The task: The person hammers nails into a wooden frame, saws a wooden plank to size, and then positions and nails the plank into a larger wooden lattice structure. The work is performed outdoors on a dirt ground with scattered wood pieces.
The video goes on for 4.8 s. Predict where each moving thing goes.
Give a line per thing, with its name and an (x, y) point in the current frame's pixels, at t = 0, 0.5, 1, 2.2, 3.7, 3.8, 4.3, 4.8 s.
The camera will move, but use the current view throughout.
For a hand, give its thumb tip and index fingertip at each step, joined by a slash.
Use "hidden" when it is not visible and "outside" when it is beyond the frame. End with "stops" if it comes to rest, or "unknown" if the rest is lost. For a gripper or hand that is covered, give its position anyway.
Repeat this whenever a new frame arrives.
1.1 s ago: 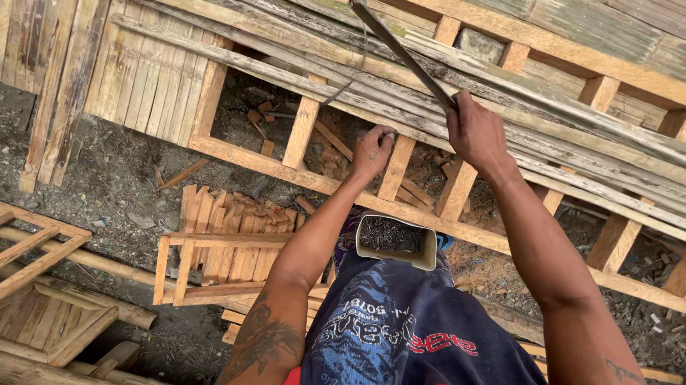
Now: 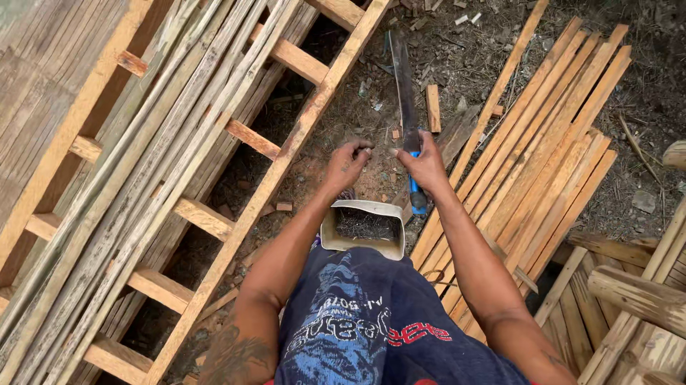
machete with blue handle: (408, 123) outside outside outside stops
bunch of long bamboo slats: (150, 182) (150, 182) (150, 182) (150, 182) (150, 182) (150, 182) outside outside
left hand: (367, 152)/(369, 145) outside outside outside outside outside outside outside
right hand: (396, 153)/(412, 137) (453, 5)/outside outside outside outside outside outside outside

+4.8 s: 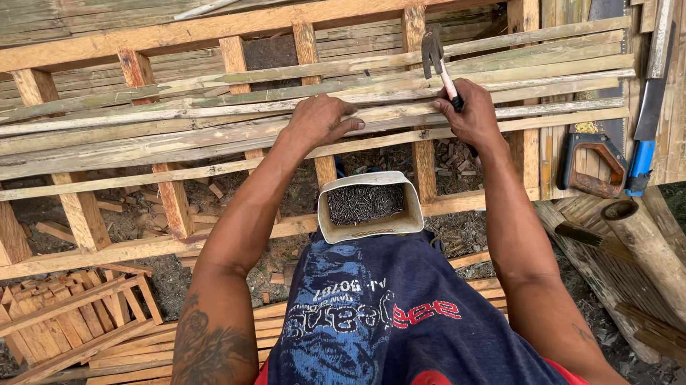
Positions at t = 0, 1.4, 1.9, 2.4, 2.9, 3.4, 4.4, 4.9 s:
claw hammer: (449, 86) (443, 80) (432, 86) (444, 89) (455, 40) outside (422, 88) (422, 111)
bunch of long bamboo slats: (316, 112) (326, 127) (309, 136) (303, 141) (317, 138) stops
wide greenish bamboo slat: hidden (329, 115) (307, 112) (298, 124) (294, 67) (280, 32) (299, 22) (299, 22)
left hand: (362, 131)/(353, 116) (360, 120)/(355, 112) (341, 118)/(332, 113) (342, 128)/(325, 106) (332, 81)/(317, 50) (308, 32)/(310, 1) (368, 201)/(367, 196) (378, 207)/(376, 208)
right hand: (431, 108)/(443, 103) (434, 99)/(448, 89) (439, 106)/(444, 96) (440, 112)/(449, 97) (438, 66)/(454, 51) (344, 24)/(357, 9) (412, 107)/(419, 86) (409, 128)/(412, 114)

